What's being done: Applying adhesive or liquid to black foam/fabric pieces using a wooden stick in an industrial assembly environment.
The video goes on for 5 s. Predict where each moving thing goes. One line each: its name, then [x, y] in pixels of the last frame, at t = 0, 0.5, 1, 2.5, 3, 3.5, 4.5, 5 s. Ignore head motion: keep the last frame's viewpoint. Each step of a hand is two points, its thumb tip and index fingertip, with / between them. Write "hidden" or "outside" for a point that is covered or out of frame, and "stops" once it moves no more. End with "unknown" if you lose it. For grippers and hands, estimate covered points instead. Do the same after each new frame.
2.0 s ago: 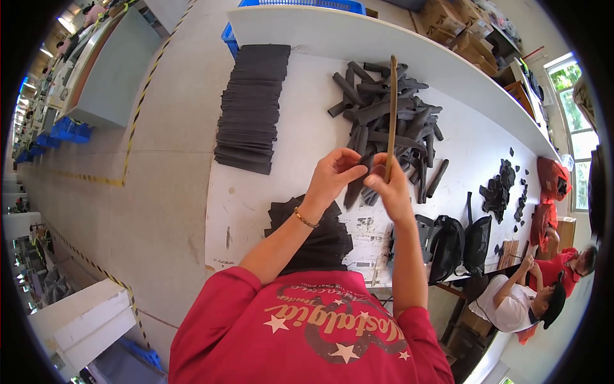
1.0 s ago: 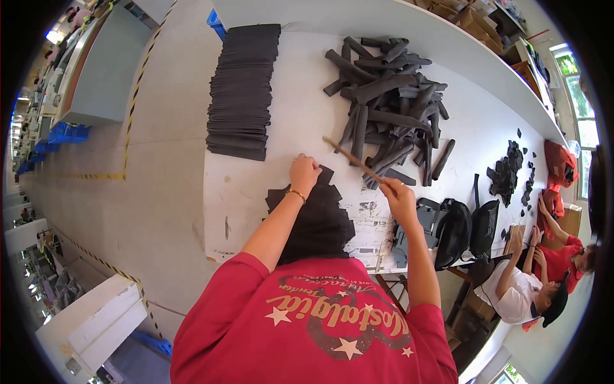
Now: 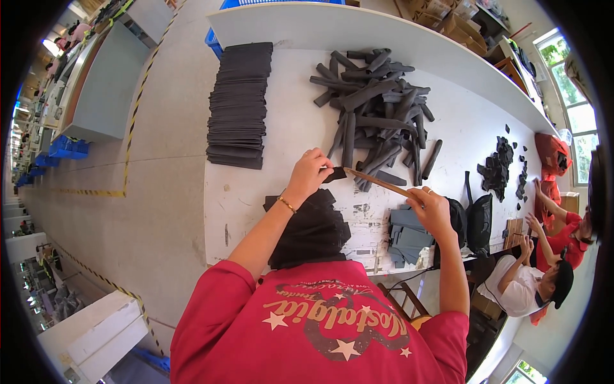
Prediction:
wooden stick: [380, 183] [363, 187] [315, 171] [347, 156] [386, 72] [365, 104] [356, 207] [374, 216]
black fabric sleeve: [333, 175] [321, 165] [310, 170] [326, 195] [353, 169] [341, 157] [322, 139] [322, 139]
left hand: [331, 171]/[329, 169] [352, 186]/[350, 182] [315, 171]/[322, 170] [300, 163]/[309, 170] [344, 200]/[344, 214] [308, 216]/[302, 209] [325, 224]/[323, 219] [324, 237]/[322, 231]
right hand: [411, 201]/[413, 192] [386, 202]/[383, 191] [331, 207]/[331, 192] [339, 204]/[344, 196] [367, 124]/[369, 133] [376, 139]/[378, 135] [383, 229]/[382, 225] [401, 242]/[400, 237]

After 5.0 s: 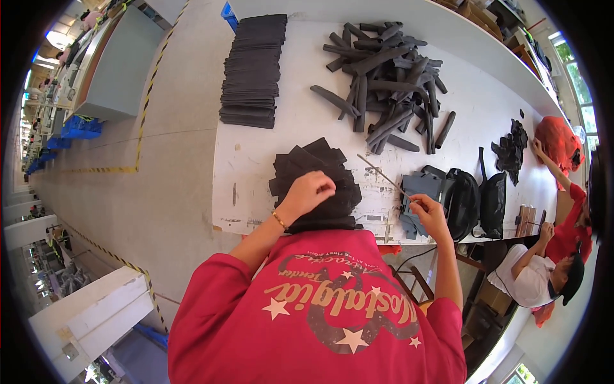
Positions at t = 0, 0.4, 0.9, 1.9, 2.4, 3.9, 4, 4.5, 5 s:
wooden stick: [385, 178] [382, 196] [375, 199] [346, 193] [348, 222] [401, 66] [405, 54] [390, 77] [375, 179]
black fabric sleeve: hidden [336, 190] [334, 198] [308, 171] [237, 133] [354, 150] [351, 142] [346, 79] [346, 79]
left hand: [332, 195]/[331, 188] [333, 208]/[332, 204] [336, 188]/[336, 183] [324, 139]/[331, 142] [266, 128]/[277, 130] [361, 178]/[359, 194] [361, 182]/[360, 197] [330, 179]/[327, 178] [339, 194]/[337, 190]
right hand: [413, 206]/[411, 201] [415, 218]/[412, 214] [406, 214]/[404, 208] [355, 216]/[352, 218] [365, 249]/[363, 247] [387, 112]/[384, 130] [388, 97]/[382, 111] [399, 114]/[399, 113] [404, 203]/[402, 202]

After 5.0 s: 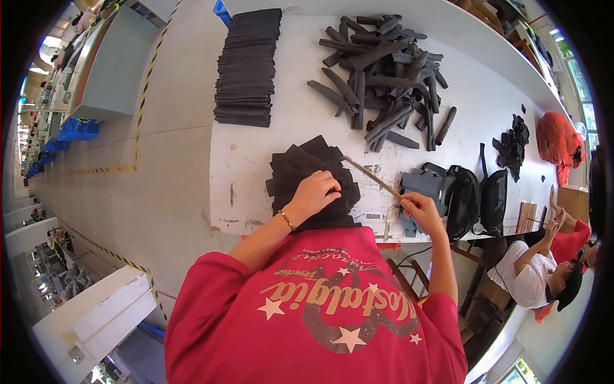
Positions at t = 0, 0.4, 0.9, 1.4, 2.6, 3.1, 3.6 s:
wooden stick: [374, 179] [380, 204] [369, 197] [317, 152] [336, 240] [398, 97] [409, 78]
black fabric sleeve: hidden [336, 190] [347, 191] [311, 149] [297, 153] [362, 153] [367, 107]
left hand: [338, 195]/[335, 191] [333, 194]/[331, 190] [351, 192]/[351, 188] [314, 146]/[325, 144] [262, 101]/[268, 103] [293, 117]/[297, 124] [340, 167]/[337, 181]
right hand: [404, 203]/[401, 202] [414, 219]/[412, 221] [384, 204]/[381, 195] [342, 186]/[339, 176] [372, 258]/[376, 265] [367, 159]/[368, 156] [387, 87]/[388, 93]

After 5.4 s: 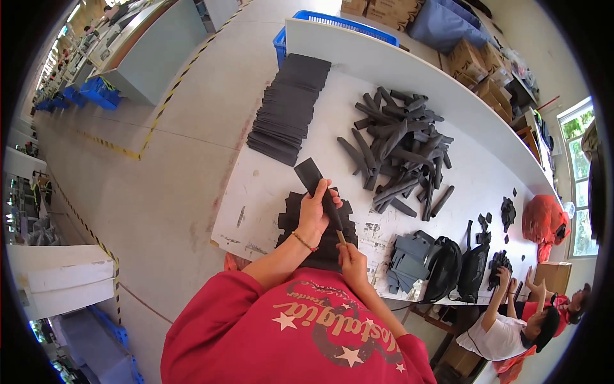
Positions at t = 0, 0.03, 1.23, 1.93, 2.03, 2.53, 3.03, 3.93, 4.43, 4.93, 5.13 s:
wooden stick: [335, 223] [335, 222] [351, 164] [489, 145] [515, 157] [443, 146] [455, 142] [384, 182] [367, 207] [355, 220] [357, 218]
black fabric sleeve: [319, 191] [320, 190] [342, 201] [399, 204] [428, 168] [380, 188] [420, 125] [417, 158] stops
black fabric sleeve: hidden hidden hidden hidden hidden hidden hidden [349, 215] [317, 172] [317, 164] [322, 167]
left hand: [323, 181]/[330, 184] [324, 181]/[331, 184] [320, 163]/[329, 169] [374, 231]/[372, 243] [361, 249]/[355, 261] [383, 181]/[384, 180] [335, 240]/[331, 239] [339, 214]/[341, 202] [312, 158]/[320, 159] [314, 151]/[322, 152] [323, 156]/[330, 157]
right hand: [342, 246]/[340, 243] [342, 248]/[339, 245] [354, 210]/[358, 209] [454, 174]/[460, 173] [476, 164]/[480, 164] [409, 178]/[411, 175] [434, 165]/[434, 162] [372, 217]/[369, 215] [381, 244]/[373, 243] [375, 254]/[367, 255] [375, 251]/[368, 250]

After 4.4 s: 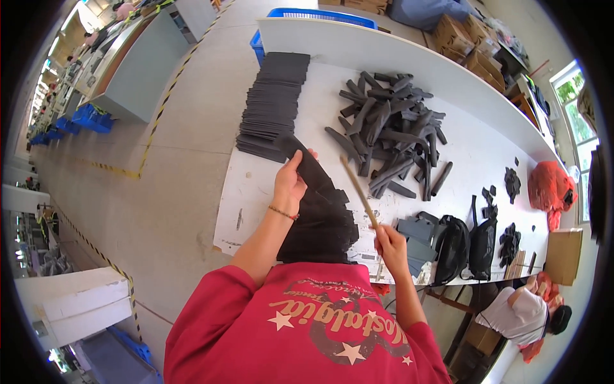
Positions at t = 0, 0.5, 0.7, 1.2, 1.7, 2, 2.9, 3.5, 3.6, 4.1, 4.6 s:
wooden stick: [360, 194] [350, 208] [351, 206] [333, 185] [340, 225] [343, 215] [348, 239] [379, 139] [377, 135] [452, 106] [382, 188]
black fabric sleeve: [307, 165] [306, 157] [311, 159] [325, 180] [333, 196] [332, 184] [319, 188] [358, 188] [365, 180] [396, 129] [335, 106]
left hand: [298, 152]/[307, 151] [299, 144]/[307, 145] [308, 148]/[316, 148] [330, 172]/[341, 174] [321, 161]/[332, 167] [324, 170]/[337, 176] [303, 143]/[309, 153] [319, 145]/[332, 146] [353, 178]/[358, 181] [356, 233]/[353, 241] [331, 217]/[328, 214]
right hand: [379, 229]/[371, 229] [374, 241]/[367, 242] [374, 238]/[368, 238] [350, 216]/[351, 210] [349, 256]/[347, 260] [352, 246]/[350, 251] [369, 279]/[370, 285] [359, 192]/[363, 196] [357, 183]/[363, 186] [426, 126]/[422, 131] [395, 217]/[390, 218]

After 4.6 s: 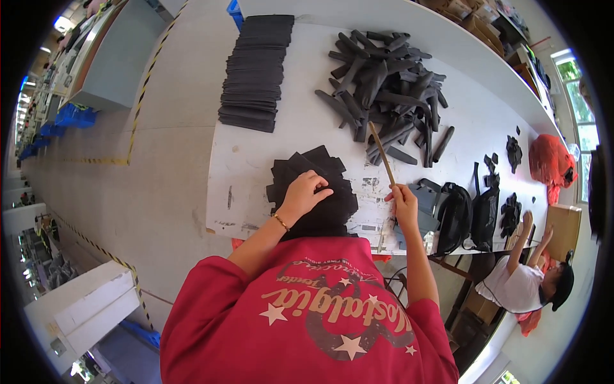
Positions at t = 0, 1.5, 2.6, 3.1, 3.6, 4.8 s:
wooden stick: [382, 156] [354, 133] [343, 179] [347, 162] [337, 166] [385, 107]
black fabric sleeve: hidden [330, 166] [327, 150] [337, 146] [327, 150] [376, 169]
left hand: [328, 189]/[324, 186] [326, 147]/[335, 146] [317, 122]/[324, 131] [332, 148]/[341, 148] [329, 137]/[340, 140] [371, 184]/[369, 198]
right hand: [396, 187]/[391, 187] [350, 180]/[349, 180] [357, 205]/[358, 190] [351, 188]/[353, 183] [347, 196]/[348, 194] [388, 150]/[392, 154]

